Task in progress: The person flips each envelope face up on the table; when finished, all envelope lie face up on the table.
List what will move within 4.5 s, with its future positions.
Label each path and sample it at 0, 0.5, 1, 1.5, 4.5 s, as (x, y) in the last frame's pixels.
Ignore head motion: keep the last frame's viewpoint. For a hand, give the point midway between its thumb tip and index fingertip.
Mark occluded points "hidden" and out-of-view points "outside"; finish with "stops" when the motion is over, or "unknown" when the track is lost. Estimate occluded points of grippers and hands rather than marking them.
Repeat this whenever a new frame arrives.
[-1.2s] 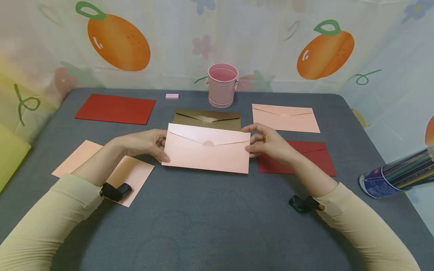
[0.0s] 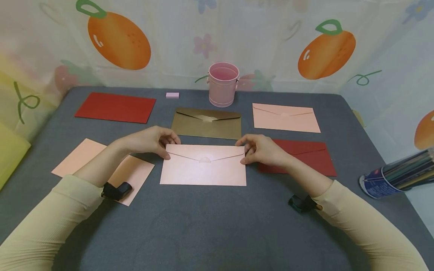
left hand: (171, 152) (171, 152) (171, 153) (171, 152) (78, 100)
right hand: (234, 154) (234, 155) (234, 157) (234, 156) (148, 113)

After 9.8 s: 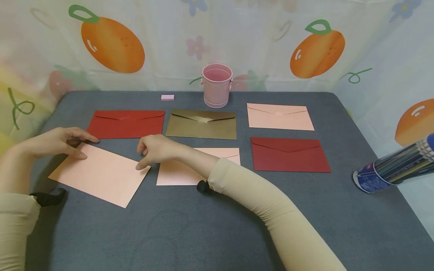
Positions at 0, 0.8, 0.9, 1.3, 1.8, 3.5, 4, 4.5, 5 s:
peach-pink envelope: (102, 173) (100, 173) (100, 174) (100, 174) (102, 172) (110, 144) (113, 139) (112, 129) (107, 123)
left hand: (90, 149) (91, 152) (92, 153) (91, 152) (90, 151) (74, 136) unknown
right hand: (135, 160) (140, 175) (140, 174) (142, 174) (138, 164) (148, 140) (151, 135) (150, 123) (149, 122)

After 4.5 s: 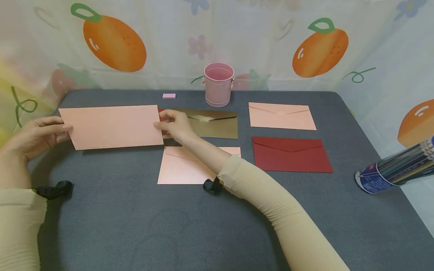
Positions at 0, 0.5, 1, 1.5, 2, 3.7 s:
peach-pink envelope: (113, 127) (108, 122) (119, 126) (123, 131) (124, 143) (135, 146)
left hand: (66, 126) (63, 123) (75, 129) (81, 128) (95, 141) unknown
right hand: (151, 122) (150, 121) (155, 121) (159, 121) (159, 121) (146, 132)

